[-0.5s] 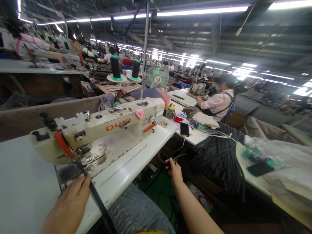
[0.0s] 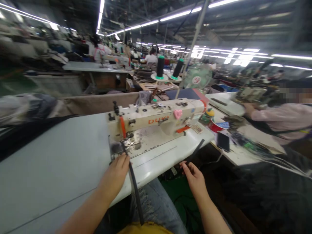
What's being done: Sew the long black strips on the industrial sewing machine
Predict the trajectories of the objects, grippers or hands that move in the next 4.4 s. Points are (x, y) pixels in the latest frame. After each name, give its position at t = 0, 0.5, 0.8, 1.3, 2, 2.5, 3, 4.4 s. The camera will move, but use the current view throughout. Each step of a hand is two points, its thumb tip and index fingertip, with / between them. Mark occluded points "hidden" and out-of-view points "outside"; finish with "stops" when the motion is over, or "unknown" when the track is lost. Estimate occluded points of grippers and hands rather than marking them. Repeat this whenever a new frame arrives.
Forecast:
long black strip: (133, 177) (131, 164) (122, 146) (115, 132) (112, 122) (113, 117) (114, 113) (77, 139)
long black strip: (191, 158) (160, 159) (153, 158) (150, 157) (144, 162) (134, 167) (129, 163) (120, 153)
small metal thread snips: (188, 165) (164, 168) (161, 168) (159, 167) (152, 170) (144, 175) (137, 169) (112, 159)
left hand: (123, 165)/(129, 157) (125, 163)/(130, 156) (126, 164)/(130, 156) (129, 162)/(130, 156) (122, 157)/(126, 148) (119, 139)/(121, 132) (120, 135)/(121, 129) (90, 151)/(89, 152)
right hand: (183, 164)/(181, 166) (161, 172)/(160, 165) (154, 171)/(154, 164) (151, 169)/(151, 163) (145, 170)/(143, 166) (136, 174)/(135, 162) (133, 169)/(129, 161) (109, 160)/(110, 169)

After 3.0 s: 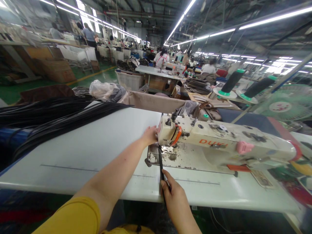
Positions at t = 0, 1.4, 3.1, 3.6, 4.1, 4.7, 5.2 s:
long black strip: (162, 116) (134, 128) outside hidden hidden hidden hidden
long black strip: (161, 170) (160, 158) (160, 143) (160, 143) (161, 150) (160, 157) (162, 173)
small metal thread snips: (167, 183) (151, 159) (163, 174) (163, 173) (162, 175) (160, 177) (175, 176)
left hand: (159, 137)/(162, 132) (138, 142)/(136, 142) outside unknown
right hand: (164, 180)/(162, 169) (150, 160)/(146, 166) (163, 170)/(163, 160) (162, 170)/(163, 159) (163, 171)/(162, 160) (163, 175)/(162, 161) (174, 172)/(173, 166)

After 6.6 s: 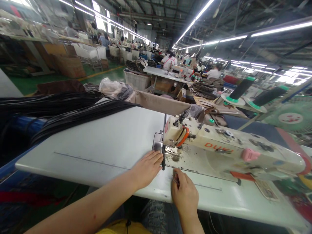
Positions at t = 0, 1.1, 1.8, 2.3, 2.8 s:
long black strip: (164, 143) (165, 122) (166, 120) (154, 123) (151, 126)
left hand: (162, 167)/(164, 158) (161, 158)/(164, 151) (164, 142)/(168, 139) (159, 146)/(160, 146) (158, 150)/(159, 150)

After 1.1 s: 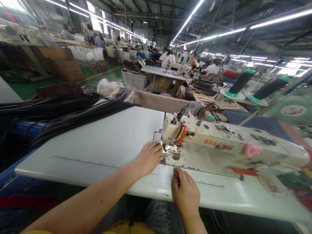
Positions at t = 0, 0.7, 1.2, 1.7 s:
long black strip: (164, 120) (165, 119) (153, 122) (150, 126)
left hand: (162, 157)/(164, 150) (164, 140)/(168, 138) (159, 145)/(160, 145) (158, 149)/(160, 149)

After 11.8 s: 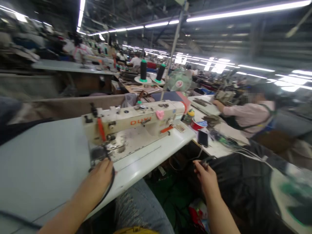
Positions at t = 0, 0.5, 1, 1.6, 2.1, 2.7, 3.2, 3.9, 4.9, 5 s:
long black strip: (112, 179) (113, 180) (116, 176) (119, 169) (119, 165) (104, 146) (97, 136) (91, 125) (95, 118) (96, 117)
long black strip: (211, 160) (175, 159) (142, 159) (139, 151) (141, 151) (138, 153) (137, 154) (136, 155) (111, 166) (111, 166)
small metal thread snips: (204, 165) (178, 167) (151, 168) (149, 154) (150, 154) (146, 153) (146, 156) (144, 161) (118, 172) (118, 172)
left hand: (110, 172)/(113, 165) (114, 169)/(113, 161) (115, 168)/(113, 160) (112, 166)/(115, 158) (114, 166)/(116, 157) (114, 165)/(117, 155) (116, 166)/(116, 158) (106, 162)/(108, 154) unknown

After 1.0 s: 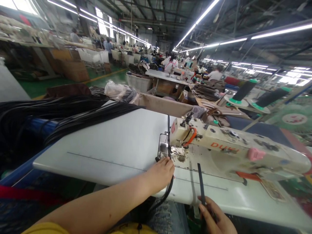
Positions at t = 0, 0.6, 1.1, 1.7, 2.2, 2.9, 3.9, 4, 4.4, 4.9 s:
long black strip: (171, 182) (175, 177) (176, 174) (170, 147) (168, 136) (169, 126) (172, 120) (172, 120) (171, 121) (167, 123)
long black strip: (202, 189) (199, 176) (201, 178) (200, 178) (199, 178) (196, 179) (170, 169) (170, 169) (170, 168) (171, 167)
small metal thread snips: (211, 211) (213, 191) (214, 191) (213, 189) (212, 191) (205, 195) (174, 180) (174, 180) (174, 178) (177, 177)
left hand: (173, 174)/(173, 165) (171, 169)/(174, 164) (172, 171)/(176, 164) (172, 170)/(177, 163) (173, 172)/(175, 164) (167, 162)/(170, 156) unknown
right hand: (199, 204)/(198, 199) (199, 181)/(197, 181) (199, 181)/(199, 182) (199, 178)/(198, 180) (198, 180)/(197, 182) (196, 186)/(193, 186) (172, 178)/(170, 168) (172, 177)/(170, 167) (172, 175)/(170, 165) (175, 173)/(172, 165)

